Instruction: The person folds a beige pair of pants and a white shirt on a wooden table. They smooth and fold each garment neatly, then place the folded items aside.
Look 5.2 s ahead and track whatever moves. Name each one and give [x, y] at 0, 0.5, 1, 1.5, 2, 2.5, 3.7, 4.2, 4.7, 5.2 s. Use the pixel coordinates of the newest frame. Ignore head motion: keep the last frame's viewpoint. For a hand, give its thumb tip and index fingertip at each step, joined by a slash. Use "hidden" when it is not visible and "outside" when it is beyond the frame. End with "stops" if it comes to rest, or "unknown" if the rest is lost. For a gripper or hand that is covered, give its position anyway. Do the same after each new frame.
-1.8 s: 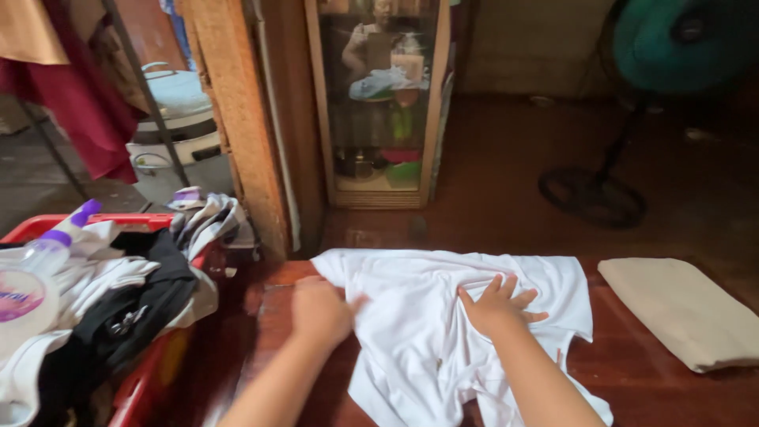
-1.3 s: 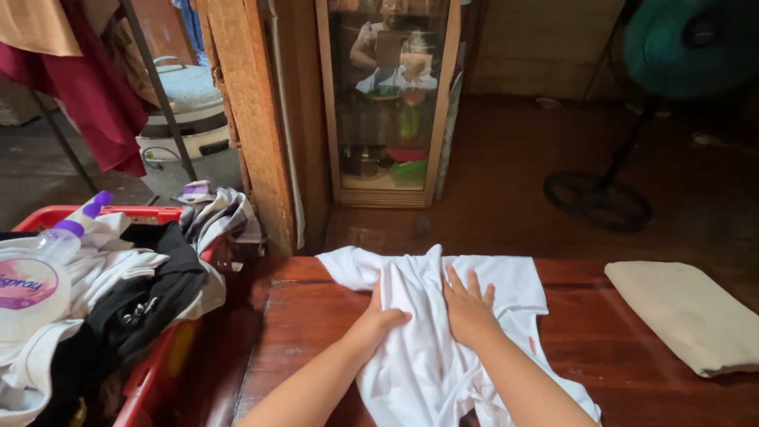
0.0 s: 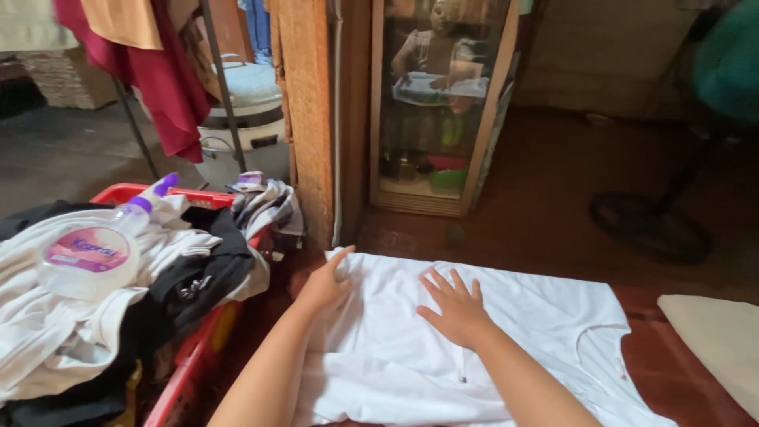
white shirt: [457, 346] [438, 347] [440, 359] [440, 359] [459, 354] [460, 359] [484, 385] [463, 370] stops
clear spray bottle with purple nozzle: [95, 249] [95, 249] [135, 253] [432, 287] [257, 306] [255, 320] [497, 354] [403, 348] [269, 338] [292, 318]
left hand: [352, 283]/[343, 250] [243, 182]/[246, 183] [184, 194]/[174, 192] [456, 262]/[432, 255] [369, 271]/[352, 274] [362, 283]/[332, 298] [597, 323]/[561, 336] [494, 327]/[469, 337] [376, 356]/[352, 364] [377, 276]/[335, 294]
right hand: [419, 309]/[422, 281] [380, 314]/[378, 286] [370, 313]/[361, 280] [411, 327]/[409, 290] [482, 344]/[478, 299] [487, 418]/[470, 335] [584, 320]/[576, 302] [534, 301]/[543, 289] [428, 381]/[410, 334] outside/[405, 415]

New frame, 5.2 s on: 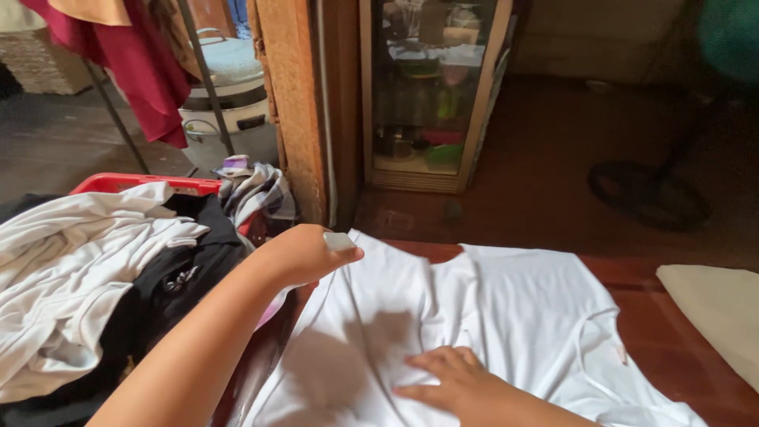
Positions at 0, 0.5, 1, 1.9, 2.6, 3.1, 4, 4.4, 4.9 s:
white shirt: [457, 338] [465, 338] [476, 338] [423, 342] [468, 335] [463, 336] [444, 307] [446, 316] [429, 323]
clear spray bottle with purple nozzle: [275, 302] [290, 292] [466, 298] outside [103, 257] stops
left hand: [361, 254]/[319, 275] [401, 258]/[370, 271] [547, 248]/[507, 256] [144, 189]/[111, 181] [361, 282]/[346, 275] [332, 268]/[325, 269] [425, 319]/[402, 289] [490, 395]/[485, 393] [382, 272]/[371, 261]
right hand: outside/[398, 390] [520, 313]/[536, 282] [565, 285]/[579, 258] [330, 278]/[311, 246] [577, 295]/[604, 291] [583, 289]/[577, 279] [576, 308]/[588, 303] [571, 373]/[562, 362] [503, 289]/[502, 267]

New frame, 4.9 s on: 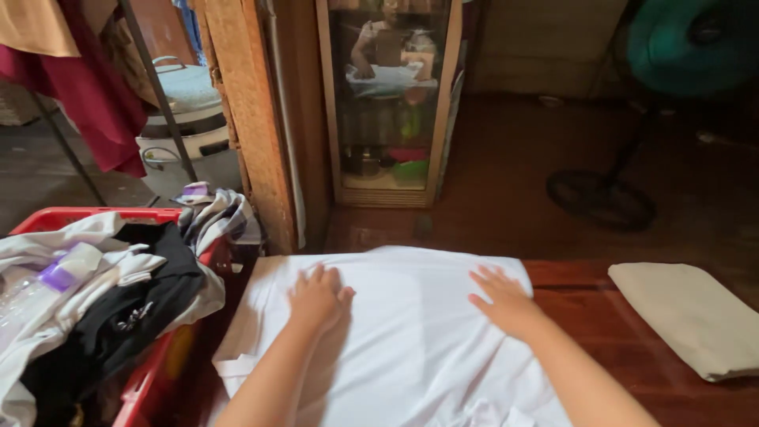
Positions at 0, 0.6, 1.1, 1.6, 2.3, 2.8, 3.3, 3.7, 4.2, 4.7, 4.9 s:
white shirt: [397, 338] [404, 339] [435, 330] [425, 329] [418, 334] [419, 333] [433, 339] [426, 328] [439, 342] [431, 349] [411, 341]
clear spray bottle with purple nozzle: [30, 297] [30, 297] [30, 297] [30, 297] outside [217, 306] [413, 288] [517, 320] [306, 337] [117, 304] outside
left hand: [349, 290]/[338, 279] [327, 276]/[290, 263] [357, 291]/[329, 277] [338, 312]/[311, 275] [86, 302]/[67, 266] [292, 244]/[258, 252] [463, 264]/[433, 282] [561, 316]/[529, 324] [387, 325]/[348, 342] [288, 253]/[248, 240] [180, 234]/[98, 217]
right hand: [469, 299]/[466, 277] [522, 270]/[526, 263] [553, 279]/[560, 251] [444, 315]/[455, 281] [382, 334]/[379, 294] [527, 281]/[527, 264] [580, 280]/[567, 266] [583, 279]/[560, 267] [446, 330]/[434, 306] [367, 328]/[353, 300] [374, 335]/[359, 306]

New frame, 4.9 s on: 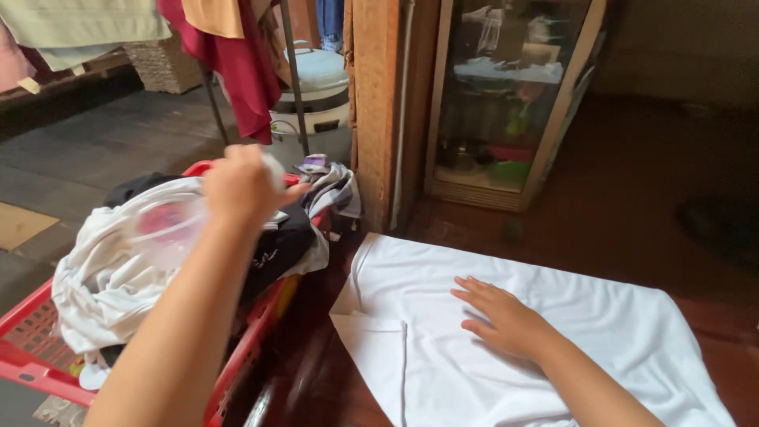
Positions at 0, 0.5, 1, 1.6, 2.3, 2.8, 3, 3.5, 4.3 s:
white shirt: [504, 338] [528, 347] [527, 344] [506, 304] [507, 304] [512, 312] [527, 324] [523, 320] [536, 319]
clear spray bottle with purple nozzle: [178, 225] [287, 213] stops
left hand: [310, 194]/[255, 169] [389, 296]/[405, 285] [386, 319]/[385, 319] [380, 265]/[359, 248] [372, 282]/[384, 254] [373, 274]/[381, 253] [370, 291]/[378, 270] [363, 293]/[373, 267] [403, 267]/[402, 238]
right hand: [463, 323]/[451, 292] [465, 331]/[452, 303] outside [708, 311]/[637, 328] [694, 362]/[692, 354] outside outside outside [633, 327]/[631, 310]

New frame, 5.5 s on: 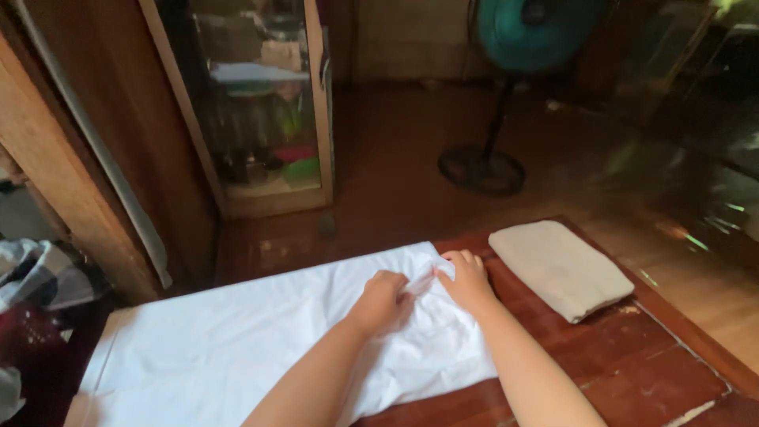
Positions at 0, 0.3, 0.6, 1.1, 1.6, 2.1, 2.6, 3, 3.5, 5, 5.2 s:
white shirt: [296, 350] [300, 345] [299, 354] [298, 348] [305, 350] [325, 352] [325, 342] [335, 335] [323, 342] [320, 361] [325, 362]
left hand: [411, 296]/[407, 285] [400, 282]/[403, 262] [362, 290]/[376, 267] [434, 359]/[430, 357] [416, 317]/[410, 298] [351, 282]/[347, 269] [145, 377]/[137, 387] [162, 354]/[145, 357] [222, 338]/[208, 310] [152, 345]/[179, 330] [144, 350]/[170, 344]
right hand: [436, 275]/[445, 260] [455, 255]/[461, 250] [458, 289]/[450, 290] [454, 286]/[452, 273] [458, 276]/[460, 267] [461, 276]/[457, 259] [376, 323]/[356, 319] [382, 310]/[382, 315] [398, 302]/[396, 278] [225, 339]/[207, 310] [295, 304]/[285, 291]

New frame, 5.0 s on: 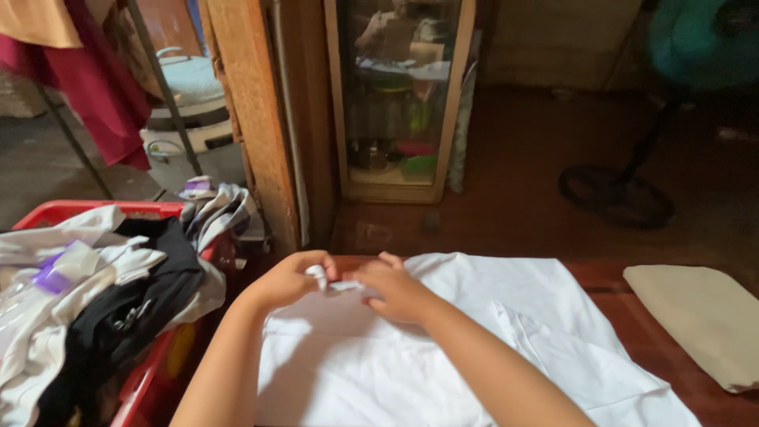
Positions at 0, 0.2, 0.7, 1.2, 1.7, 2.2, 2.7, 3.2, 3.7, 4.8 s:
left hand: [317, 287]/[337, 281] [306, 290]/[322, 291] [284, 288]/[302, 290] [299, 304]/[287, 295] [269, 298]/[287, 299] [276, 280]/[275, 289] [232, 238]/[230, 249] [281, 300]/[283, 270] [273, 284]/[289, 272] [274, 307]/[276, 266]
right hand: [366, 300]/[356, 271] [421, 287]/[413, 273] [601, 267]/[593, 258] [596, 301]/[620, 322] [640, 299]/[639, 300] [634, 283]/[645, 277] [605, 296]/[608, 275] [604, 291]/[602, 278] [614, 291]/[611, 281] [599, 296]/[596, 273]

